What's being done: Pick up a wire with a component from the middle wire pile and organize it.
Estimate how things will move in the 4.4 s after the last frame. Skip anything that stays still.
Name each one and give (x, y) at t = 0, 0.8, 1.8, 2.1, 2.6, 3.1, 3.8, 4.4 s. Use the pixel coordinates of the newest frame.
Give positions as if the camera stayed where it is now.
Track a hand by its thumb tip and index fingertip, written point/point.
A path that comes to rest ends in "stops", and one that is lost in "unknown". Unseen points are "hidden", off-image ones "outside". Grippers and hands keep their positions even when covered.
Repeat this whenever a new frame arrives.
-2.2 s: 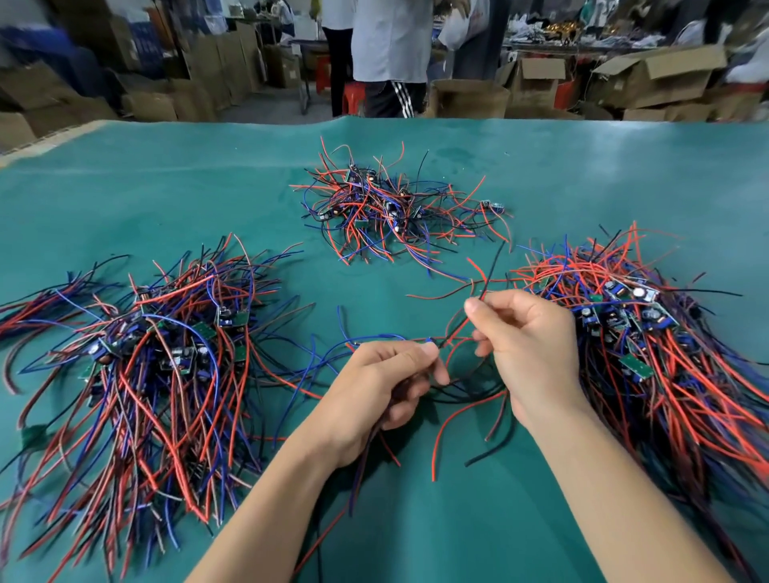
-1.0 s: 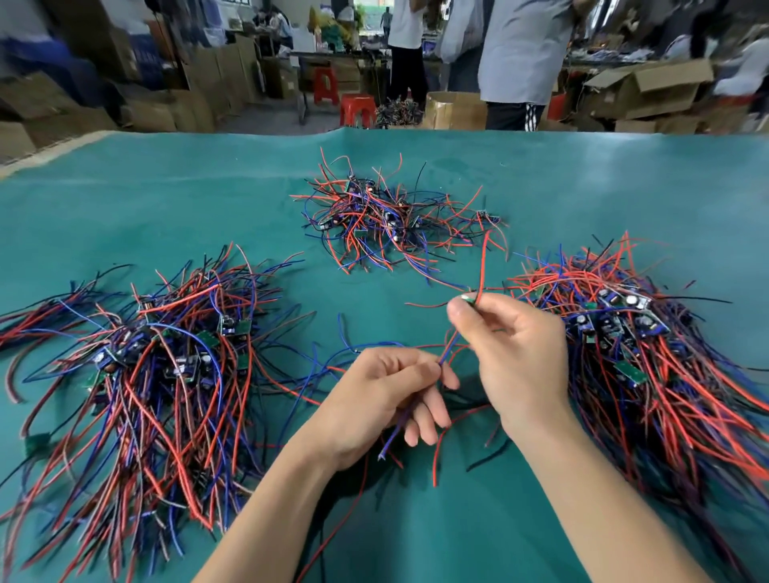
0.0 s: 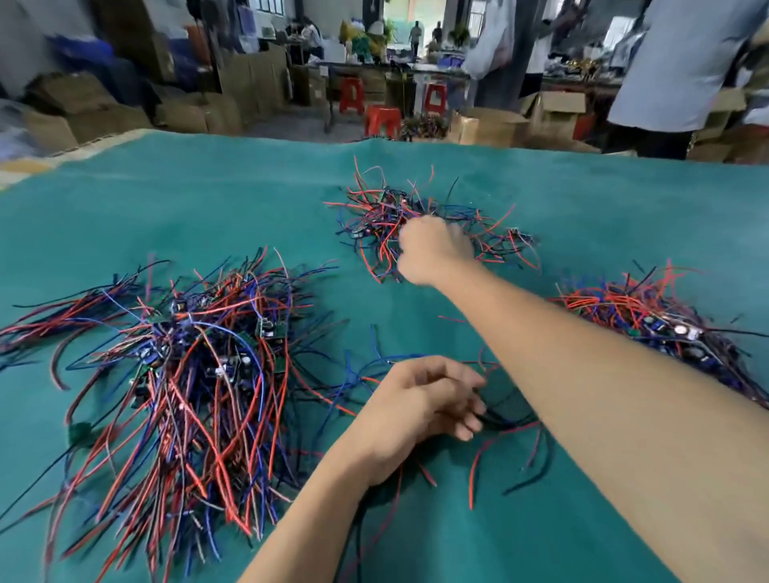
small circuit board with colored wires: hidden (443, 255) (442, 366) (457, 354) (454, 346) (467, 351) (463, 350) (618, 292)
left hand: (463, 395)/(481, 390) (419, 338)/(437, 339) (441, 365)/(443, 331) (459, 369)/(457, 364) (447, 356)/(457, 348) (446, 368)/(467, 346) (467, 378)/(468, 364) (499, 419)/(514, 423)
right hand: (412, 259)/(408, 244) (479, 258)/(462, 270) (447, 362)/(452, 364) (467, 342)/(470, 354) (476, 343)/(473, 340) (483, 343)/(485, 339) (457, 361)/(463, 344) (613, 279)/(625, 277)

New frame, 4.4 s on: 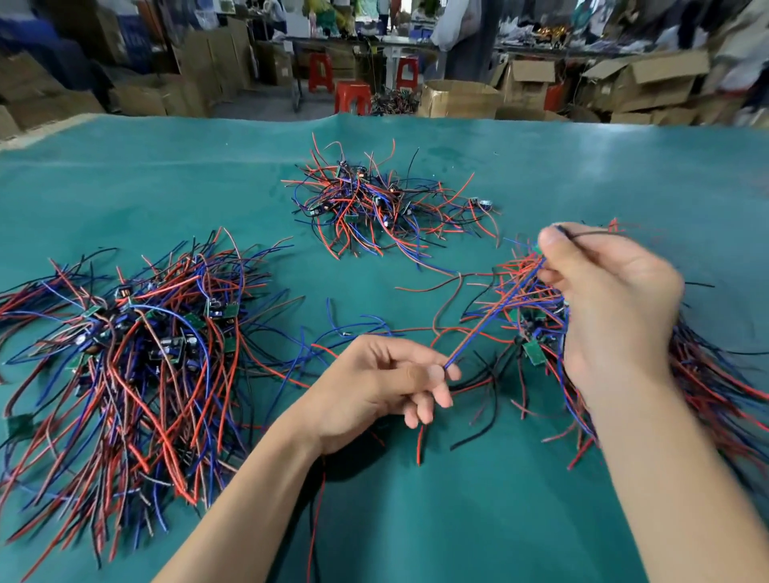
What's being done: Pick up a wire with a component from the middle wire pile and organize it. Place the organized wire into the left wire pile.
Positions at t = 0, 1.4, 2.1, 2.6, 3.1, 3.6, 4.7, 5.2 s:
small circuit board with colored wires: (549, 249) (595, 262) stops
small circuit board with colored wires: hidden (398, 227) (377, 315) (415, 325) (412, 332) (389, 331) (416, 325) (418, 332)
small circuit board with colored wires: hidden (383, 198) (367, 274) (421, 272) (376, 303) (379, 303) (371, 316) (371, 316)
left hand: (441, 378)/(455, 381) (409, 340)/(418, 321) (396, 322)/(413, 346) (416, 338)/(430, 351) (416, 343)/(419, 342) (389, 328)/(385, 321) (419, 342)/(431, 356) (419, 347)/(424, 371)
right hand: (543, 236)/(553, 233) (405, 230)/(421, 241) (387, 329)/(399, 338) (407, 310)/(412, 311) (409, 326)/(400, 298) (392, 372)/(393, 325) (408, 302)/(416, 309) (446, 296)/(447, 302)

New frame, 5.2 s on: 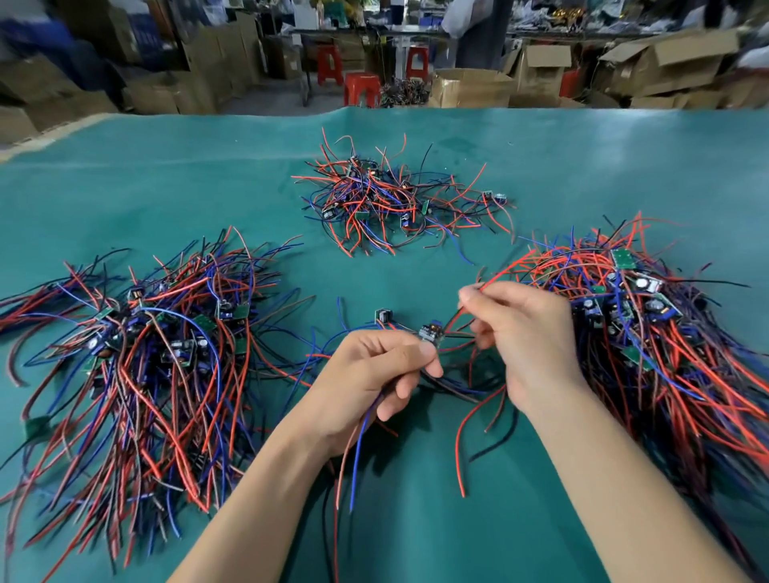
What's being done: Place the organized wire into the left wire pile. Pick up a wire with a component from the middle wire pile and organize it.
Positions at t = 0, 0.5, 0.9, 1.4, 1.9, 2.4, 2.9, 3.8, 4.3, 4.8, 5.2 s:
small circuit board with colored wires: (431, 333) (420, 335) (390, 296) (443, 311) (453, 141) (102, 314) stops
small circuit board with colored wires: (383, 316) (383, 316) (383, 316) (383, 316) (383, 316) (383, 316) (463, 232) (407, 334) (395, 332) (428, 354) (434, 369)
left hand: (433, 350)/(439, 375) (429, 355)/(431, 380) (397, 322)/(413, 325) (437, 349)/(452, 364) (458, 397)/(486, 397) (431, 371)/(439, 367) (381, 319)/(389, 317) (405, 321)/(402, 331) (391, 315)/(391, 323) (427, 342)/(442, 349) (438, 359)/(446, 365)
right hand: (460, 295)/(461, 302) (538, 263)/(518, 285) (497, 279)/(425, 296) (434, 294)/(431, 298) (445, 106)/(443, 137) (385, 300)/(358, 296) (461, 238)/(461, 225) (407, 326)/(399, 316) (394, 342)/(389, 351) (416, 318)/(412, 321) (478, 280)/(475, 287)

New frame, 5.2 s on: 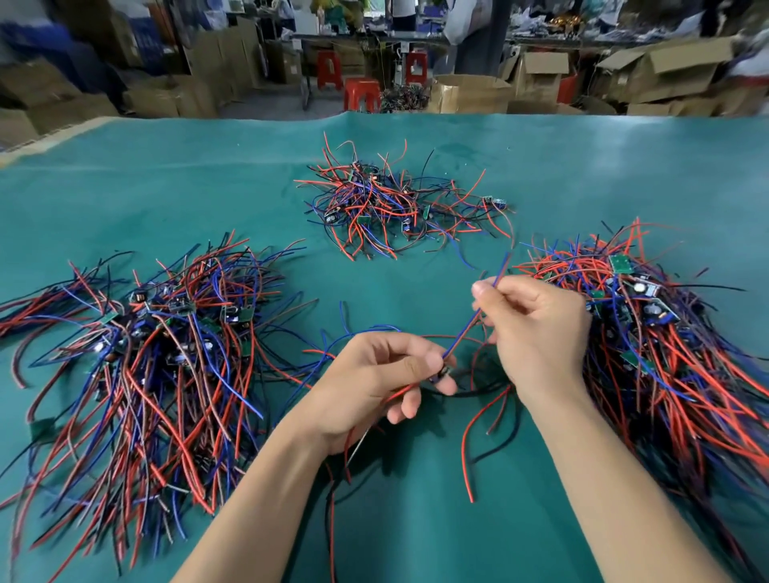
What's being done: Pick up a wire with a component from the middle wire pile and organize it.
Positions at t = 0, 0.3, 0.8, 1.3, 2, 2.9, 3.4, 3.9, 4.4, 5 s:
small circuit board with colored wires: (437, 371) (439, 380) (408, 334) (448, 310) (450, 172) (189, 299) stops
small circuit board with colored wires: hidden hidden hidden hidden hidden (403, 228) (423, 236) (380, 297) (415, 320) (426, 332)
left hand: (442, 362)/(449, 367) (440, 372)/(455, 375) (422, 351)/(411, 330) (431, 348)/(440, 366) (433, 349)/(448, 370) (422, 369)/(436, 361) (422, 368)/(433, 362) (382, 307)/(401, 319) (415, 331)/(419, 358) (426, 333)/(437, 358)
right hand: (480, 284)/(477, 291) (506, 278)/(509, 268) (393, 342)/(391, 327) (446, 301)/(448, 301) (446, 161)/(451, 158) (410, 248)/(414, 241) (435, 248)/(426, 240) (422, 356)/(409, 332) (418, 304)/(419, 339) (432, 325)/(417, 319)

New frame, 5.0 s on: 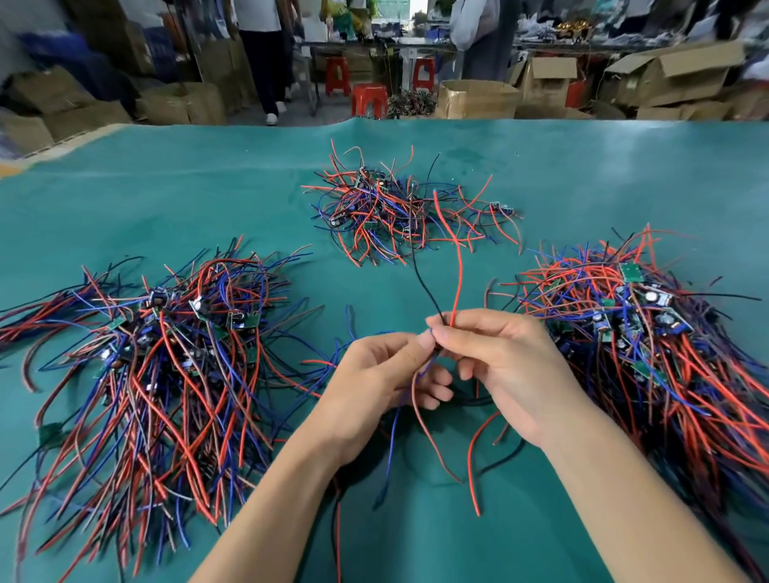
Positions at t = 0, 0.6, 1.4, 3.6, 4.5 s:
small circuit board with colored wires: (435, 340) (440, 356) (442, 373) hidden hidden
left hand: (435, 342)/(446, 367) (434, 348)/(429, 366) (447, 371)/(442, 395) (453, 417)/(470, 400) (462, 404)/(487, 391)
right hand: (441, 334)/(426, 327) (432, 336)/(434, 343) (534, 288)/(511, 302) (268, 237)/(287, 243) (420, 241)/(421, 239)

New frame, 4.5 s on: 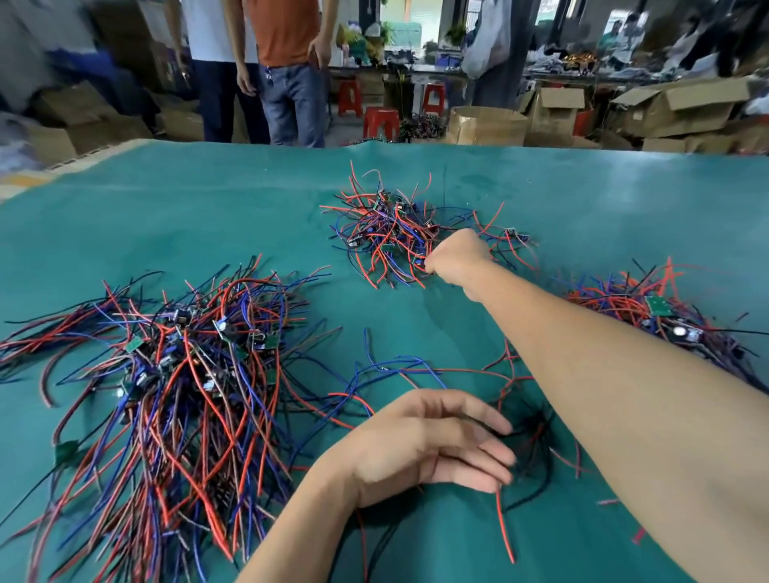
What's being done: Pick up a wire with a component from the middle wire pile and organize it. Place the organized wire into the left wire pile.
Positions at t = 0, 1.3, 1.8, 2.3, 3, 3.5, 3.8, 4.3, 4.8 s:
small circuit board with colored wires: (423, 262) (450, 303) (530, 130) (482, 355) (455, 374) (468, 374) (470, 377) (444, 361) (449, 360)
left hand: (487, 438)/(511, 426) (438, 375)/(428, 332) (439, 371)/(445, 350) (440, 353)/(468, 360) (463, 391)/(449, 362) (477, 394)/(471, 402) (478, 402)/(466, 413) (461, 385)/(443, 393) (461, 391)/(460, 397)
right hand: (437, 266)/(437, 264) (445, 321)/(452, 306) (522, 118)/(525, 131) (494, 360)/(502, 349) (459, 366)/(474, 341) (474, 357)/(473, 359) (500, 332)/(498, 339) (527, 313)/(516, 328) (435, 372)/(442, 379)

